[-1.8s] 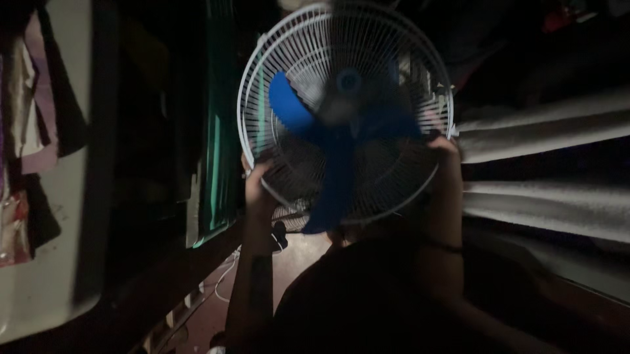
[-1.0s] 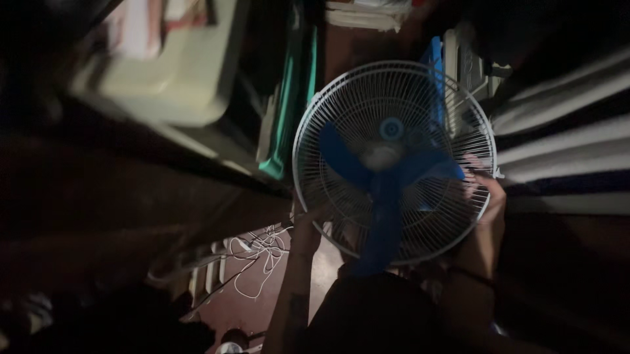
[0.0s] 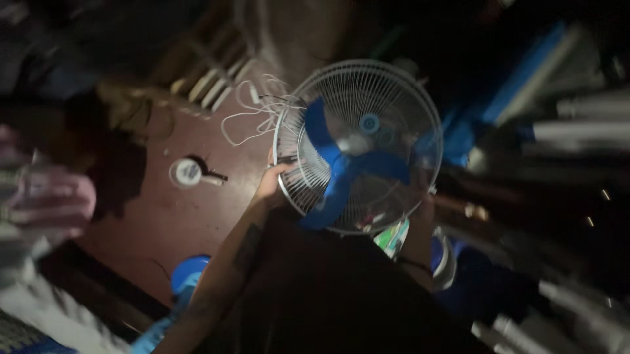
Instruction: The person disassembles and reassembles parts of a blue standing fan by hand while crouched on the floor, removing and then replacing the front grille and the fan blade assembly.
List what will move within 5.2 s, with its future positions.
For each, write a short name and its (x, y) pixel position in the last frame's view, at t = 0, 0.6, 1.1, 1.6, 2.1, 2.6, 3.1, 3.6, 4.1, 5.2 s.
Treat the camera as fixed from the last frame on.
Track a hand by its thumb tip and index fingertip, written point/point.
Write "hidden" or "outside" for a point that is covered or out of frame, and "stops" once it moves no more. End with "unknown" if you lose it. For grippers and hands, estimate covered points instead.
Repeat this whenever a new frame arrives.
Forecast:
white wire fan grilles: (357, 148) (348, 137) (355, 124) (371, 132) (371, 137) (391, 113) (391, 155) (391, 156) (393, 152) (389, 157)
blue three-blade fan propeller: (345, 168) (332, 161) (340, 151) (355, 154) (355, 154) (375, 130) (374, 162) (375, 162) (376, 156) (370, 178)
light blue plastic lock nut: (386, 133) (382, 131) (389, 116) (404, 127) (402, 135) (424, 114) (420, 155) (419, 155) (419, 152) (427, 170)
blue fan stand with motor: (175, 307) (175, 307) (175, 307) (175, 307) (175, 307) (175, 307) (175, 307) (175, 307) (175, 307) (279, 49)
left hand: (291, 167)/(285, 146) (275, 159)/(282, 146) (282, 154)/(283, 129) (297, 148)/(299, 124) (307, 142)/(305, 117) (327, 107)/(324, 84) (335, 132)/(332, 120) (335, 133)/(337, 137) (319, 100)/(309, 99) (286, 44)/(268, 23)
right hand: (419, 194)/(420, 170) (407, 190)/(411, 171) (416, 178)/(420, 164) (422, 187)/(429, 163) (412, 189)/(414, 179) (425, 174)/(436, 159) (418, 209)/(433, 193) (421, 203)/(435, 188) (419, 202)/(435, 194) (401, 229)/(419, 218)

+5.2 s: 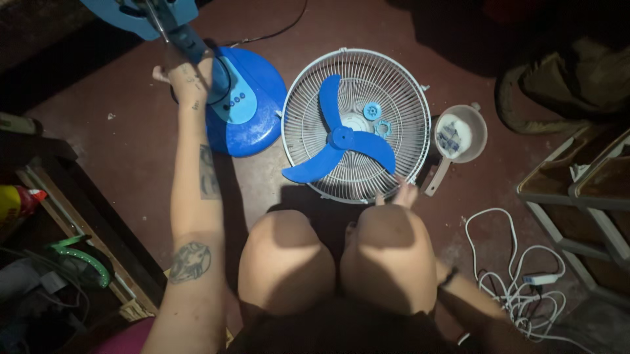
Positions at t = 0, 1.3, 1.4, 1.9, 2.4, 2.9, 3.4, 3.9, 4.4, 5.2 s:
light blue plastic lock nut: (383, 128) (384, 125) (382, 128) (381, 122) (157, 75) (146, 60) (129, 18) (120, 3) (125, 4) (128, 8)
blue fan stand with motor: (197, 57) (185, 52) (180, 50) (172, 55) (110, 62) (110, 62) (110, 62) (110, 62) (110, 62) (173, 59)
left hand: (207, 51)/(182, 37) (206, 53)/(186, 40) (204, 53)/(180, 40) (198, 66)/(125, 53) (155, 91)/(153, 68) (145, 76)/(127, 53) (125, 41)/(104, 24) (107, 15)/outside (120, 24)/(101, 11) (196, 58)/(136, 16)
right hand: (377, 194)/(391, 178) (368, 130)/(392, 118) (367, 133)/(388, 124) (377, 122)/(393, 115) (176, 88)/(157, 85) (175, 69)/(170, 36) (157, 21)/outside (151, 10)/outside (159, 7)/outside (121, 46)/outside

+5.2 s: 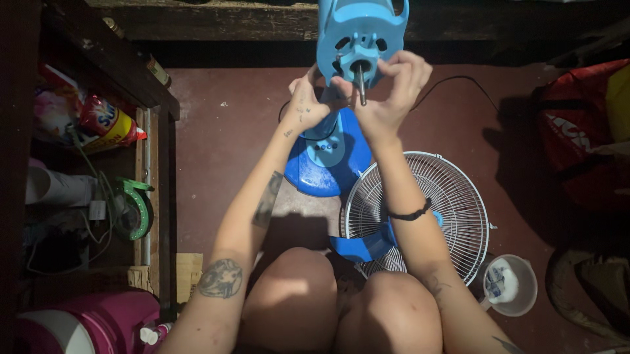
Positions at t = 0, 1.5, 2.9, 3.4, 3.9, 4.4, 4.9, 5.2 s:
left hand: (346, 104)/(328, 57) (338, 101)/(326, 55) (352, 102)/(332, 56) (336, 91)/(288, 8) (325, 1)/outside stops
right hand: (330, 81)/(377, 67) (326, 102)/(375, 53) (333, 81)/(378, 56) (354, 89)/(378, 42) (347, 90)/(381, 63) (355, 89)/(376, 46) (333, 78)/(374, 62) (348, 80)/(369, 45)

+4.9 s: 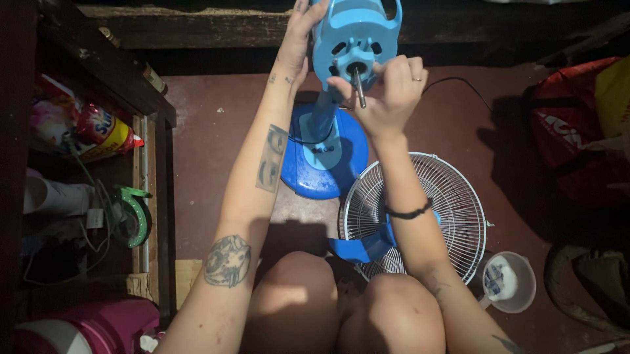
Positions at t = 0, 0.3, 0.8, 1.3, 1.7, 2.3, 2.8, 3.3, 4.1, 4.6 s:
left hand: (320, 9)/outside (322, 9)/outside (323, 11)/outside (319, 12)/(329, 3) (319, 10)/(328, 0) (322, 10)/outside (321, 3)/outside (319, 9)/outside stops
right hand: (329, 85)/(370, 69) (344, 87)/(364, 53) (346, 89)/(367, 53) (336, 82)/(371, 48) (338, 82)/(364, 44) (340, 86)/(363, 55) (343, 80)/(363, 49) (329, 83)/(377, 59) (333, 79)/(366, 52) (324, 78)/(365, 62)

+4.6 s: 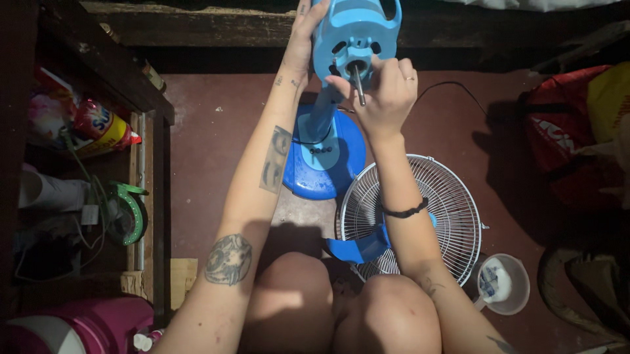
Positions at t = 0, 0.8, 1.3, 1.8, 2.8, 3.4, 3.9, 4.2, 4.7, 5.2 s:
left hand: (323, 7)/outside (322, 7)/outside (321, 15)/outside (318, 9)/outside outside (325, 1)/outside (322, 1)/outside (320, 3)/outside outside outside/(327, 0)
right hand: (325, 79)/(367, 64) (337, 64)/(375, 66) (336, 63)/(376, 67) (335, 81)/(373, 79) (375, 72)/(359, 44) (356, 84)/(358, 51) (334, 88)/(366, 73) (327, 85)/(367, 71) (343, 78)/(374, 60) (336, 73)/(371, 74)

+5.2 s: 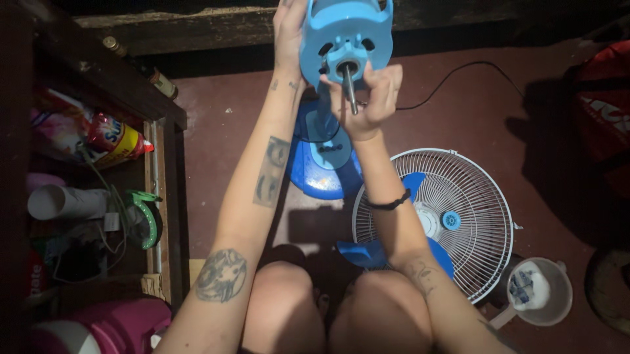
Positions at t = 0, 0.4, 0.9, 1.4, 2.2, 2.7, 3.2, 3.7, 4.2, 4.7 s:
light blue plastic lock nut: (346, 67) (350, 62) (348, 64) (346, 60) (348, 61) (342, 59) (342, 59) (342, 59) (341, 57) (347, 53)
left hand: outside outside outside outside/(320, 7) outside (333, 76)/outside (342, 72)/outside (336, 70)/(313, 8) (315, 58)/outside (327, 53)/outside
right hand: (324, 74)/(362, 73) (330, 81)/(380, 47) (317, 80)/(364, 69) (326, 69)/(368, 44) (322, 68)/(367, 54) (326, 94)/(383, 44) (366, 62)/(371, 48) (330, 98)/(373, 52) (331, 69)/(372, 44) (325, 62)/(377, 61)

